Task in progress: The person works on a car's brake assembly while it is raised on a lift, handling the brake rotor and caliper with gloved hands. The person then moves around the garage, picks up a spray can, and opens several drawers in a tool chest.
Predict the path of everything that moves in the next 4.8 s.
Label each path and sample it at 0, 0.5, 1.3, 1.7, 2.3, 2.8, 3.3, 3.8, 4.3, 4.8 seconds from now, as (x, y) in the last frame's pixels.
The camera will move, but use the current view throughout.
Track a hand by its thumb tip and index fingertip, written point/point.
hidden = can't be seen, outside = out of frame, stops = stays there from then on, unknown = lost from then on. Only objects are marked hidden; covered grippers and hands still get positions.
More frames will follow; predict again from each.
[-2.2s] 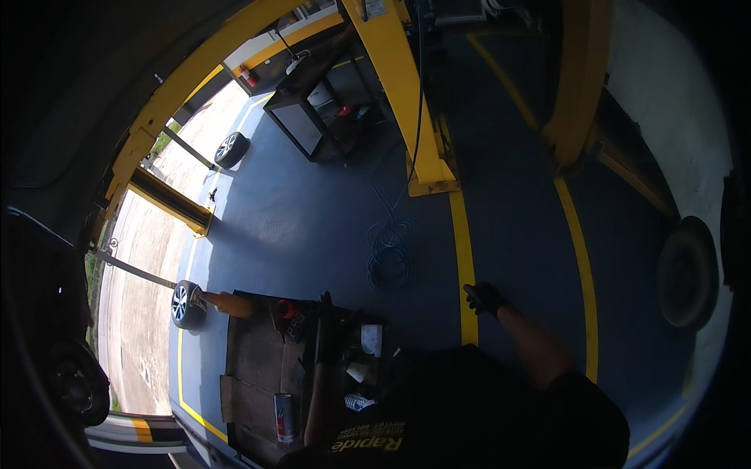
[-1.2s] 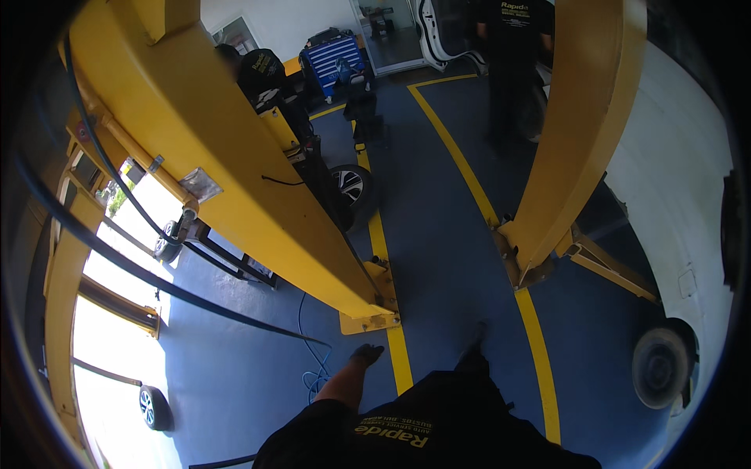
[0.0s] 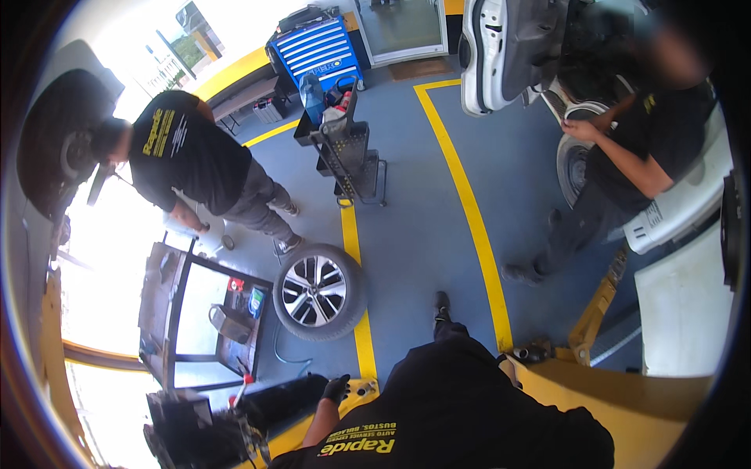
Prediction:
red and white aerosol spray can: (344, 102) (344, 102) (344, 102) (344, 102) (344, 102) (343, 103) (348, 118) (344, 103) (337, 81) (339, 87)
red spray can cap: (349, 95) (349, 95) (349, 95) (349, 95) (349, 95) (345, 96) (346, 96) (346, 96) (335, 81) (335, 86)
left hand: (349, 376)/(350, 381) (336, 277)/(339, 284) (321, 169)/(321, 166) (332, 141)/(328, 147) (330, 139)/(329, 145) (334, 126)/(319, 131) stops
right hand: (511, 385)/(511, 387) (452, 155)/(453, 156) (357, 76)/(357, 74) (351, 89)/(351, 89) (346, 91)/(347, 93) (347, 94)/(342, 92) (353, 108)/(339, 111) (350, 96)/(337, 94) (338, 84)/(326, 78) (341, 89)/(332, 82)

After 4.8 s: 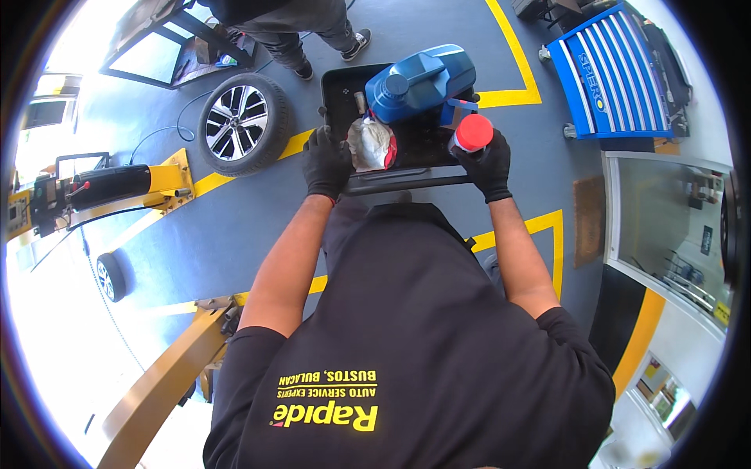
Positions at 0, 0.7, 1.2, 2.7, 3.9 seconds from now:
red and white aerosol spray can: (466, 142) (465, 142) (465, 141) (456, 127) hidden

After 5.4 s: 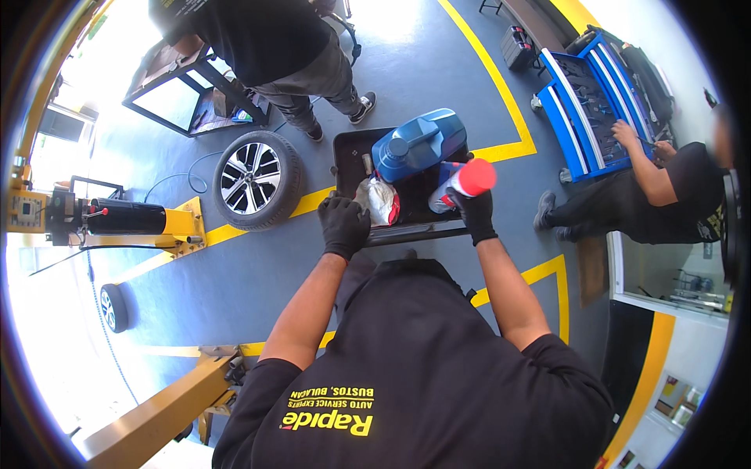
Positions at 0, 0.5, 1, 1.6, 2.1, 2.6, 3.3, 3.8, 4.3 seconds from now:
red and white aerosol spray can: (458, 189) (523, 197) (459, 194) (445, 190) (445, 181) stops
red spray can cap: (476, 177) (568, 164) (471, 182) (446, 175) stops
tan and red cloth rag: (379, 200) (379, 200) (379, 200) (379, 200) (379, 200) (379, 200) (379, 200) (381, 201) (340, 203)
left hand: (366, 212)/(359, 211) (365, 211)/(358, 212) (387, 215)/(371, 209) (393, 207)/(369, 175) (465, 197)/(473, 156) (472, 202)/(482, 165) (385, 218)/(380, 200) (383, 207)/(370, 183) (315, 199)/(328, 183)
right hand: (448, 191)/(465, 169) (511, 208)/(528, 176) (443, 201)/(465, 175) (448, 204)/(467, 181) (482, 167)/(457, 171) (470, 157)/(459, 158) (590, 203)/(581, 205) (511, 231)/(504, 232) (502, 203)/(503, 198)

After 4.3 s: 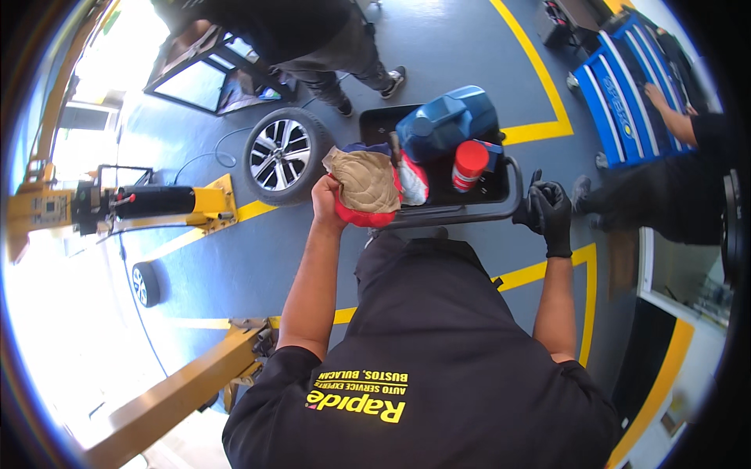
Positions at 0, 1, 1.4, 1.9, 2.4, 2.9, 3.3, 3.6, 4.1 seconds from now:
red and white aerosol spray can: (467, 169) (463, 175) (473, 175) (459, 176) (460, 174) (460, 170) (469, 171) (311, 161) (135, 241)
red spray can cap: (472, 157) (492, 162) (497, 160) (483, 165) (484, 166) (483, 164) (512, 171) (379, 114) (129, 207)
tan and red cloth rag: (364, 185) (357, 294) (326, 292) (348, 309) (336, 297) hidden hidden hidden hidden
left hand: (338, 181)/(352, 164) (356, 276)/(361, 272) (332, 279)/(342, 283) (355, 285)/(363, 296) (338, 285)/(346, 290) (350, 271)/(355, 279) (340, 261)/(335, 255) (306, 249)/(296, 240) (217, 245)/(199, 238)
right hand: (534, 190)/(536, 185) (496, 177)/(514, 158) (503, 172)/(517, 169) (489, 173)/(506, 175) (486, 176)/(505, 174) (483, 179)/(499, 169) (495, 191)/(513, 163) (399, 140)/(410, 125) (144, 197)/(152, 191)

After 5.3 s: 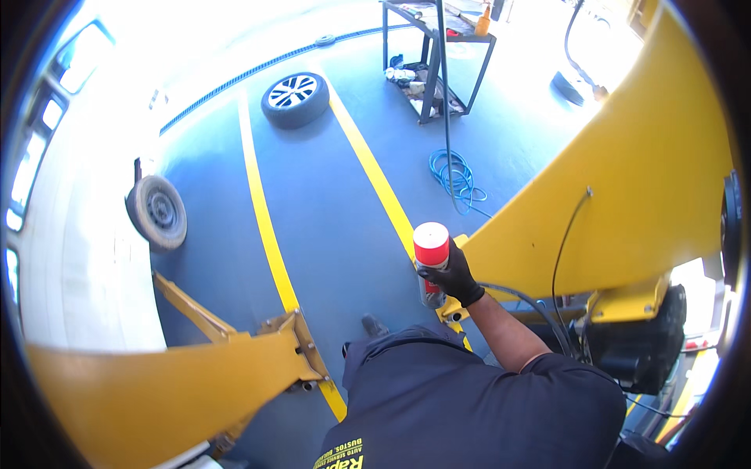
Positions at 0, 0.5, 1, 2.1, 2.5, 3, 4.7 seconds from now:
red and white aerosol spray can: (431, 269) (397, 97) (407, 19) (436, 6) stops
red spray can cap: (431, 242) (398, 69) (410, 6) outside stops
left hand: (348, 400)/(344, 405) (265, 237)/(266, 240) (286, 140)/(285, 144) (381, 6)/(384, 6) (385, 14)/(386, 15) (381, 28)/(382, 30) (386, 5)/(393, 11)
right hand: (418, 271)/(429, 237) (385, 90)/(401, 79) (403, 15)/(416, 11) (398, 6)/(405, 9) (382, 11)/(380, 14) (381, 24)/(379, 30) (369, 13)/(371, 12)

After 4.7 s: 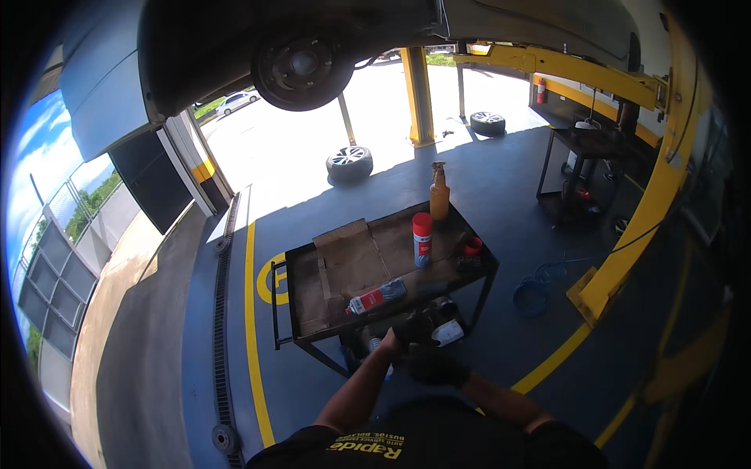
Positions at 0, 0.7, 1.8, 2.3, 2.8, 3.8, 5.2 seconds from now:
red and white aerosol spray can: (422, 242) (422, 242) (422, 242) (422, 242) (422, 242) (422, 239) (461, 258)
red spray can cap: (422, 223) (422, 223) (422, 223) (422, 223) (422, 223) (422, 224) (415, 262)
left hand: (418, 326)/(429, 316) (414, 283)/(416, 269) (427, 345)/(429, 326) (424, 347)/(429, 325) (413, 319)/(413, 296) (396, 299)/(388, 289) (420, 263)/(413, 244)
right hand: (410, 367)/(404, 364) (391, 360)/(391, 352) (401, 338)/(398, 322) (398, 343)/(395, 337) (384, 336)/(385, 333) (417, 254)/(434, 227) (453, 273)/(466, 250)

